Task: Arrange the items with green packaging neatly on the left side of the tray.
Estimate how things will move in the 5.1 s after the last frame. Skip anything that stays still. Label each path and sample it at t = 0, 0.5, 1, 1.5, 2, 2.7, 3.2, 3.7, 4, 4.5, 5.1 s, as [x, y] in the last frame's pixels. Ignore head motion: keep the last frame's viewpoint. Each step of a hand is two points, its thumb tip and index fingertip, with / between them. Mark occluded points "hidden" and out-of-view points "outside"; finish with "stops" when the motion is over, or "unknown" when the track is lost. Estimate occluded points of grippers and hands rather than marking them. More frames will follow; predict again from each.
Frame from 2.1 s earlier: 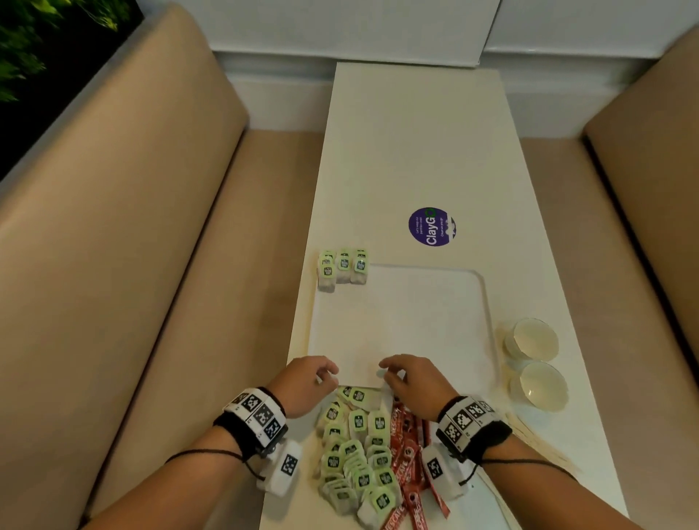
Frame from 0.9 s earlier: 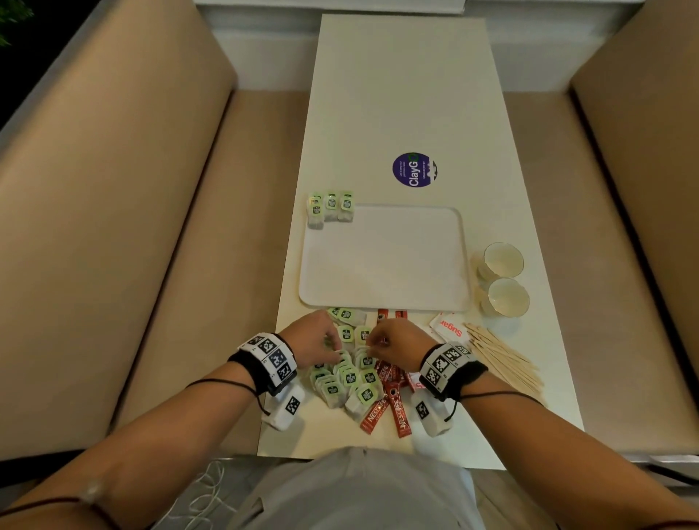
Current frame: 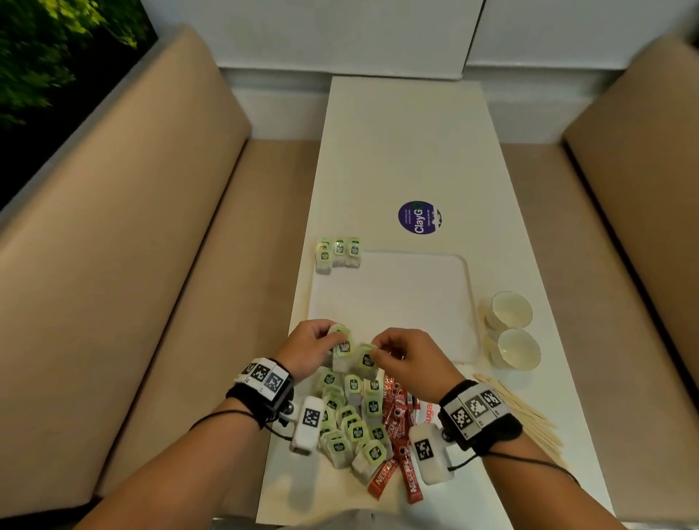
green tea bag: hidden hidden hidden [350, 320] [347, 303] [338, 291] [341, 269] [339, 259] stops
green tea bag: hidden hidden hidden hidden [329, 305] [323, 294] [316, 278] [319, 273] [321, 271] [323, 270] [342, 265]
left hand: [345, 336]/[350, 340] [343, 315]/[357, 319] [339, 308]/[355, 313] [344, 317]/[352, 313] [346, 311]/[347, 304] [337, 301]/[335, 294] [324, 286]/[327, 282] [324, 276]/[329, 277] [327, 275]/[331, 273] stops
right hand: [372, 351]/[371, 357] [360, 315]/[358, 322] [351, 325]/[350, 318] [355, 312]/[357, 299] [352, 312]/[353, 316] [346, 307]/[346, 311] [348, 278]/[348, 285] [345, 267]/[344, 273] [345, 264]/[345, 272] [337, 266]/[337, 279] [346, 272]/[350, 278]

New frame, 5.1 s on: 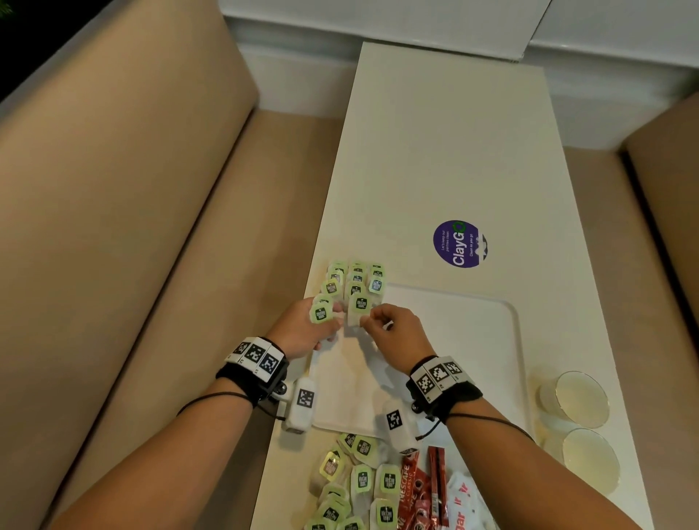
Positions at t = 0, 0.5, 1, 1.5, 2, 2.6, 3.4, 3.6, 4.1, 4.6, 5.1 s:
green tea bag: [359, 306] [378, 296] stops
green tea bag: [321, 314] [306, 285] [310, 278] [332, 296] [320, 303] [348, 304] [332, 301] stops
green tea bag: hidden hidden hidden hidden hidden [304, 312] [307, 316] [310, 315] [329, 310] [353, 302] [354, 301]
green tea bag: hidden hidden hidden hidden hidden hidden [294, 314] [295, 315] [308, 310] [320, 308] [336, 307]
left hand: [341, 320]/[341, 312] [326, 296]/[319, 299] [328, 288]/[323, 292] [319, 260]/[348, 289] [336, 307]/[339, 297] [308, 320]/[318, 310] [311, 325]/[316, 321] [312, 323]/[317, 320] [326, 313]/[330, 314] [317, 311]/[330, 310] [336, 308]/[339, 317]
right hand: [364, 317]/[369, 326] [383, 306]/[384, 313] [379, 303]/[387, 306] [365, 296]/[364, 306] [339, 316]/[345, 328] [351, 314]/[352, 330] [335, 310]/[341, 321] [336, 310]/[342, 318] [335, 321]/[335, 327] [361, 313]/[361, 326] [345, 319]/[346, 326]

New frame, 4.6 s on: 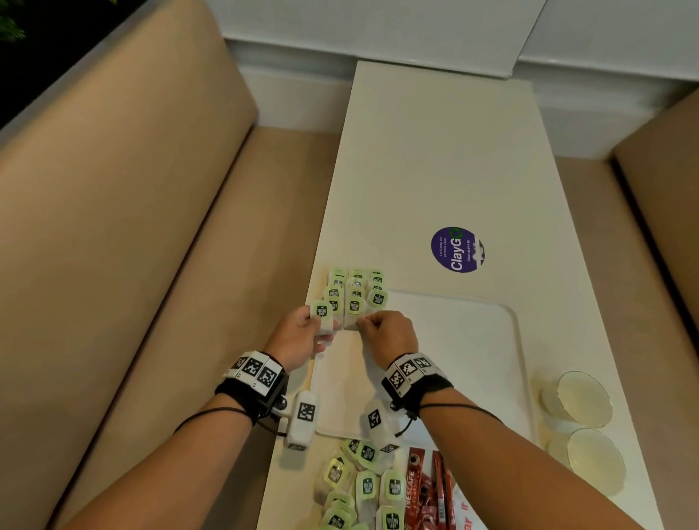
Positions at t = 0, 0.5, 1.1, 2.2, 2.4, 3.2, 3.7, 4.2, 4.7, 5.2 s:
green tea bag: [321, 314] [337, 313] [376, 312] hidden hidden [375, 316] stops
left hand: [318, 317]/[331, 316] [337, 314]/[340, 323] [327, 333]/[333, 323] [356, 334]/[355, 294] [354, 330]/[357, 294] [341, 466]/[332, 449] [345, 462]/[324, 473] [348, 468]/[348, 468] [384, 477]/[378, 441] [377, 459]/[374, 462]
right hand: [361, 319]/[362, 331] [346, 324]/[347, 331] [380, 322]/[378, 331] [378, 311]/[372, 282] [375, 308]/[375, 281] [388, 455]/[384, 442] [376, 480]/[366, 476] [380, 479]/[366, 458] [375, 467]/[387, 483] [384, 491]/[375, 453]

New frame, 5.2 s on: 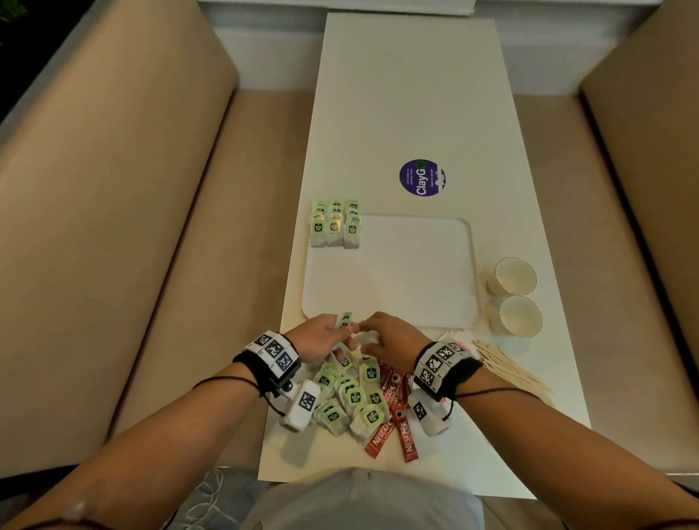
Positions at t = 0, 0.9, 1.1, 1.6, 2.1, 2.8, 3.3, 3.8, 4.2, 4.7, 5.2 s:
green tea bag: hidden [375, 357] [379, 332] [376, 315] [373, 297] [363, 291] [355, 287] [335, 264] [324, 247] [317, 241] [320, 239]
green tea bag: hidden hidden hidden [362, 319] [351, 309] [344, 296] [341, 279] [318, 253] [293, 253] [293, 256] [299, 254]
green tea bag: [344, 321] [334, 329] [342, 329] [340, 316] [328, 310] [321, 299] [319, 284] [298, 261] [277, 260] stops
left hand: [354, 324]/[354, 332] [344, 336]/[352, 341] [356, 340]/[372, 336] [365, 323]/[362, 326] [352, 314]/[353, 314] [344, 300]/[347, 306] [341, 283]/[343, 287] [318, 258]/[320, 262] [290, 258]/[295, 257] [290, 262]/[292, 263] [296, 260]/[293, 256]
right hand: [362, 348]/[355, 327] [370, 362]/[368, 351] [368, 345]/[370, 333] [366, 306]/[358, 310] [364, 300]/[369, 298] [351, 297]/[356, 295] [355, 286]/[359, 274] [339, 270]/[339, 279] [327, 253]/[329, 268] [318, 246]/[322, 264] [321, 248]/[324, 265]

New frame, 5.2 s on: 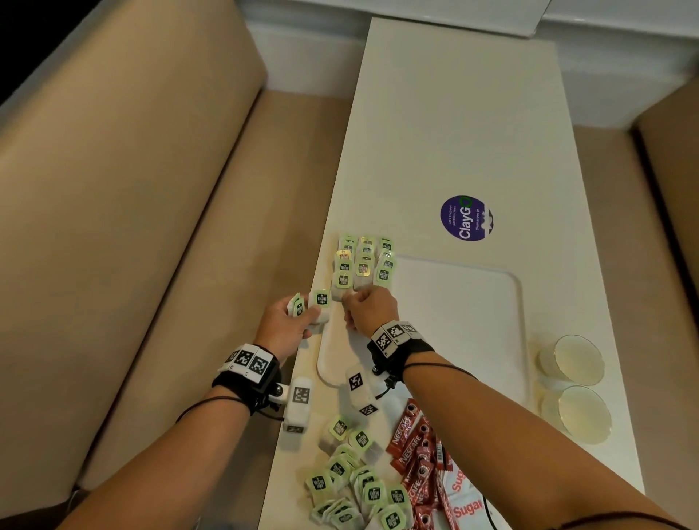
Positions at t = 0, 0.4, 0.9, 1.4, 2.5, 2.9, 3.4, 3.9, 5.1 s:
green tea bag: [320, 302] [337, 297] [368, 284] stops
green tea bag: hidden [313, 300] [328, 291] [333, 293] [382, 285] stops
green tea bag: [296, 306] hidden hidden hidden [331, 277] [329, 280] [344, 294] [346, 285] [342, 291]
left hand: [316, 307]/[313, 302] [333, 303]/[330, 298] [342, 291]/[344, 288] [335, 296]/[348, 295] [344, 285]/[347, 281] [339, 293]/[347, 276] [360, 312]/[363, 277] [338, 293]/[336, 293] [320, 334]/[321, 332]
right hand: [346, 294]/[348, 315] [342, 313]/[341, 325] [373, 295]/[370, 313] [368, 292]/[371, 313] [389, 303]/[391, 318] [387, 293]/[400, 300] [354, 290]/[356, 303] [351, 297]/[352, 308] [349, 310]/[354, 336]

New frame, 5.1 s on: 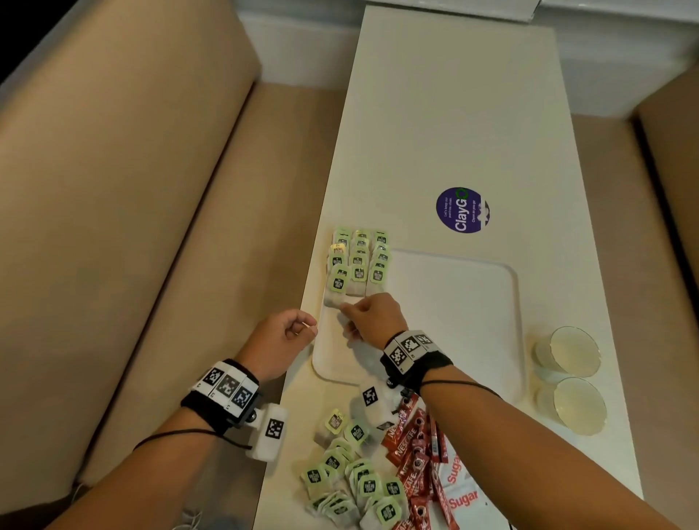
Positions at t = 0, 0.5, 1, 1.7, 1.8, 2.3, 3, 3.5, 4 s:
small bunch of green tea bags: [333, 423] [333, 423] [335, 427] [331, 424] [332, 421] [330, 421] [345, 404] [353, 391] [335, 359]
small bunch of green tea bags: [357, 434] [357, 434] [359, 436] [382, 431] [386, 431] [384, 432] [378, 422] [382, 379] [382, 360]
left hand: [314, 329]/[315, 327] [331, 415]/[325, 404] [325, 435]/[334, 411] [331, 434]/[335, 418] [330, 433]/[340, 411] [328, 429]/[332, 421] [354, 390]/[363, 394] [380, 392]/[385, 385] [344, 362]/[354, 349]
right hand: [343, 305]/[348, 330] [354, 419]/[347, 404] [359, 444]/[351, 418] [372, 439]/[369, 426] [379, 438]/[374, 424] [387, 435]/[386, 431] [380, 411]/[374, 410] [379, 372]/[376, 369] [381, 359]/[371, 359]

